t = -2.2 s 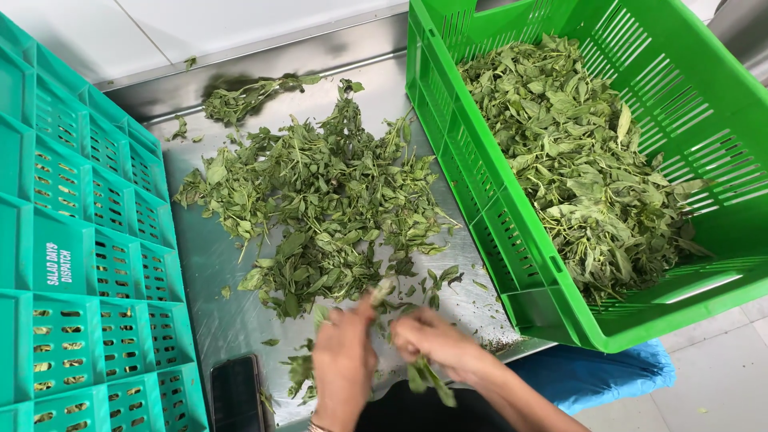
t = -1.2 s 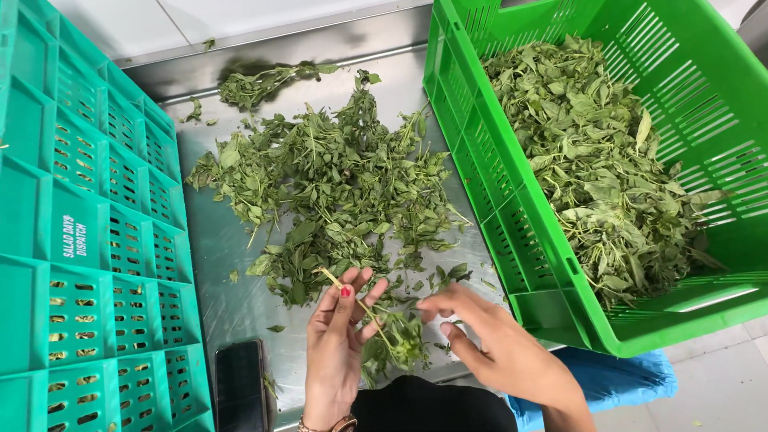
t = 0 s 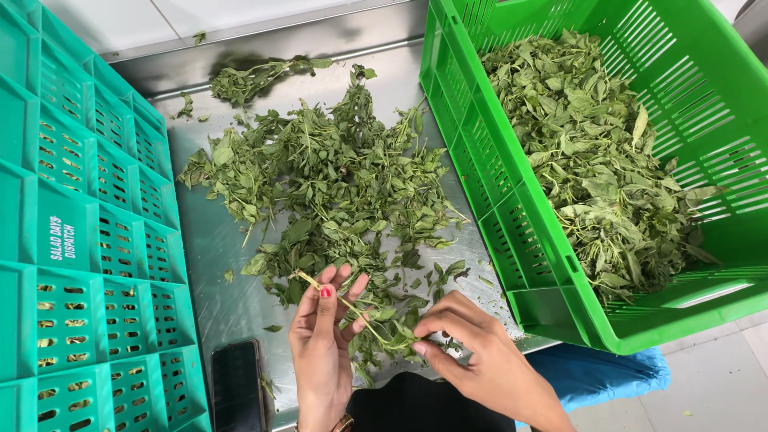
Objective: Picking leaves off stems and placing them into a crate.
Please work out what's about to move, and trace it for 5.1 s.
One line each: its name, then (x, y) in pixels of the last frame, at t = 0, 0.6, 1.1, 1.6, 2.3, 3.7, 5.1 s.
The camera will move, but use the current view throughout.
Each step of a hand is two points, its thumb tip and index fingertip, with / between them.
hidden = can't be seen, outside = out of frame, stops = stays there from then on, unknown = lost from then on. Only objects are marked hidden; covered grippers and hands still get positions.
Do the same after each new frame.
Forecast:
leafy basil stem: (370, 326) (320, 301) (404, 315) (393, 313) (371, 300) (396, 353) (387, 348)
left hand: (326, 290)/(333, 270) (261, 282)/(265, 269) (378, 291)/(383, 269) (388, 301)/(393, 281) (412, 335)/(434, 310) (309, 302)/(326, 295) (393, 308)/(404, 295)
right hand: (418, 349)/(419, 336) (497, 390)/(496, 379) (440, 329)/(441, 307) (400, 326)/(400, 314) (421, 335)/(415, 332) (472, 325)/(448, 308) (413, 324)/(409, 317)

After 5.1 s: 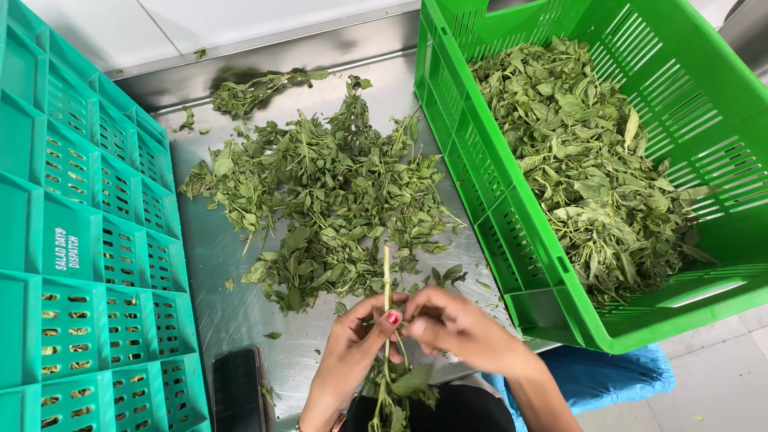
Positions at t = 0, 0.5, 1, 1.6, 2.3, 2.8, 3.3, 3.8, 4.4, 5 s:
leafy basil stem: (389, 354) (386, 347) (373, 350) (364, 355) (362, 354) (370, 352) (388, 347) (371, 355) (373, 367) (371, 368)
left hand: (394, 314)/(405, 301) (389, 314)/(392, 310) (339, 292)/(353, 296) (327, 294)/(349, 299) (310, 303)/(340, 309) (327, 301)/(353, 306) (350, 300)/(367, 301) (316, 299)/(340, 305) (335, 323)/(360, 325) (344, 317)/(368, 319)
right hand: (414, 329)/(410, 322) (449, 308)/(452, 303) (474, 314)/(470, 282) (464, 333)/(447, 292) (457, 355)/(441, 337) (461, 346)/(454, 338) (492, 375)/(493, 377) (507, 371)/(491, 348) (461, 358)/(472, 353) (459, 332)/(446, 314)

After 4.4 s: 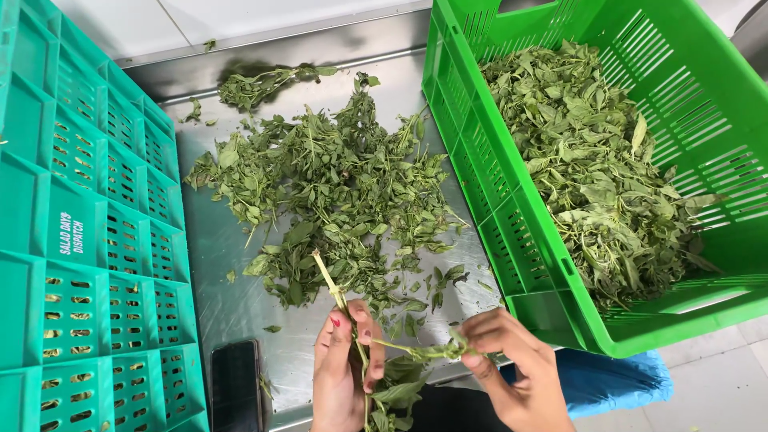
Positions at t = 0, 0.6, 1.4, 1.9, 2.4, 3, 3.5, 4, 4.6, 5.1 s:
leafy basil stem: (374, 362) (371, 364) (419, 336) (412, 350) (379, 354) (396, 333) (396, 336) (403, 323) (427, 362) (418, 366)
left hand: (337, 319)/(361, 321) (346, 313)/(370, 315) (420, 340)/(420, 318) (413, 341)/(424, 330) (336, 310)/(359, 296) (348, 306)/(348, 287) (348, 309)/(347, 288) (375, 313)/(347, 269) (417, 352)/(419, 335) (413, 346)/(416, 336)
right hand: (462, 356)/(473, 351) (461, 330)/(448, 312) (423, 348)/(413, 339) (436, 367)/(436, 376) (624, 282)/(621, 266) (483, 324)/(466, 314) (446, 355)/(438, 342) (429, 335)/(444, 319) (436, 351)/(452, 298) (453, 343)/(442, 327)

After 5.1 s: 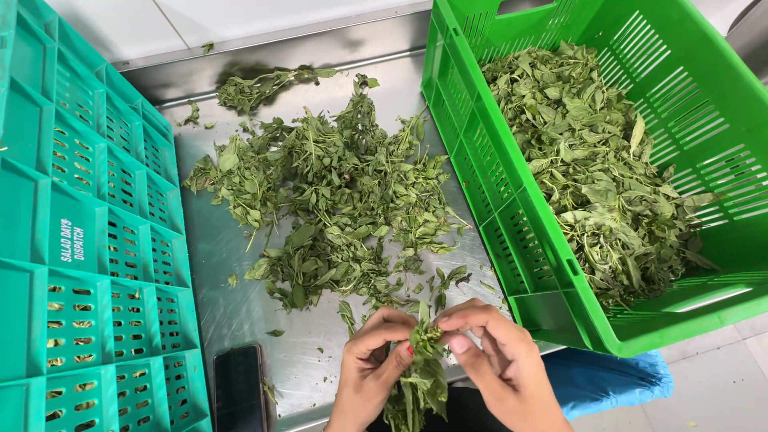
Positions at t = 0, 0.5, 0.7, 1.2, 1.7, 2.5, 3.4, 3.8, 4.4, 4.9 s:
leafy basil stem: (421, 366) (430, 370) (438, 387) (406, 367) (438, 357) (428, 332) (418, 311) (432, 335) (439, 332) (423, 326)
left hand: (415, 346)/(419, 337) (433, 368)/(429, 360) (450, 388)/(449, 386) (385, 327)/(399, 312) (415, 342)/(401, 320) (421, 334)/(423, 313) (416, 330)/(412, 328) (425, 344)/(426, 337) (412, 355)/(421, 339) (399, 350)/(411, 325)
right hand: (456, 343)/(445, 327) (446, 354)/(448, 324) (533, 300)/(547, 289) (466, 357)/(459, 330) (449, 323)/(446, 319) (478, 290)/(475, 280) (424, 321)/(422, 303) (532, 275)/(532, 273) (543, 283)/(538, 269) (503, 346)/(491, 324)

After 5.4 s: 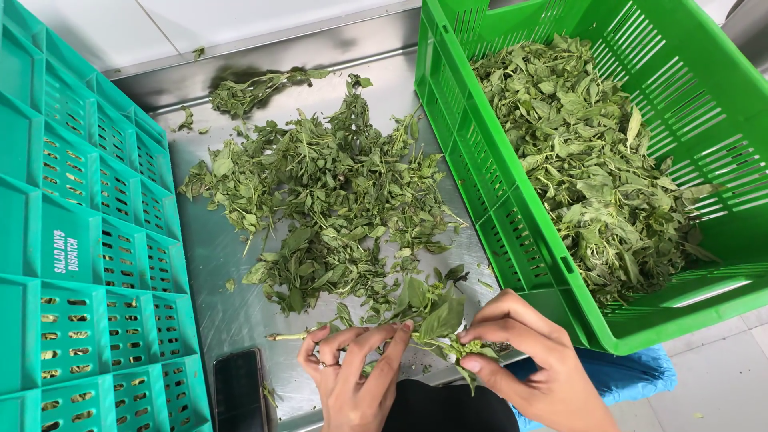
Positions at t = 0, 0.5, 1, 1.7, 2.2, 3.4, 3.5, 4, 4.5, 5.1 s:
leafy basil stem: (420, 330) (473, 336) (409, 299) (420, 310) (424, 343) (409, 320) (409, 318) (413, 310) (416, 314) (397, 309)
left hand: (393, 353)/(407, 326) (437, 365)/(451, 337) (399, 322)/(403, 306) (404, 336)/(405, 320) (404, 343)/(410, 328) (415, 328)/(390, 326) (411, 330)/(389, 321) (404, 330)/(404, 314) (407, 340)/(402, 322) (382, 331)/(381, 311)
right hand: (466, 365)/(465, 339) (530, 324)/(535, 318) unknown

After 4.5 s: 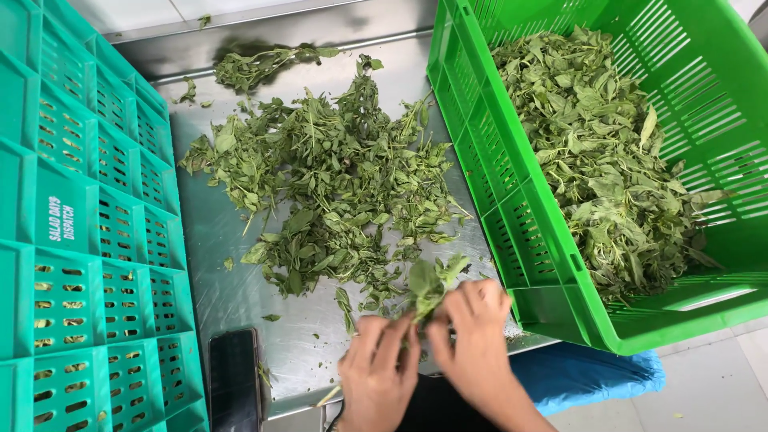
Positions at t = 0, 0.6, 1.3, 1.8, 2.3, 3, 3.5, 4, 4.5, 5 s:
leafy basil stem: (420, 306) (402, 300) (416, 314) (427, 354) (421, 346) (404, 313) (393, 341) (394, 337) (402, 359) (383, 336)
basil leaf: hidden hidden hidden hidden (442, 319) (658, 247) hidden hidden hidden hidden
left hand: (410, 331)/(406, 313) (386, 322)/(386, 302) (400, 333)/(399, 318) (402, 331)/(408, 339) (397, 324)/(407, 328) (387, 323)/(384, 304) (377, 335)/(381, 330) (384, 339)/(382, 326) (405, 357)/(398, 354) (382, 322)/(378, 319)
right hand: (442, 317)/(448, 310) (428, 304)/(415, 282) (488, 236)/(485, 236) (437, 322)/(422, 305) (422, 332)/(425, 308) (686, 245)/(686, 241) (461, 319)/(458, 303) (422, 339)/(410, 312) (538, 292)/(539, 291) (672, 417)/(661, 393)

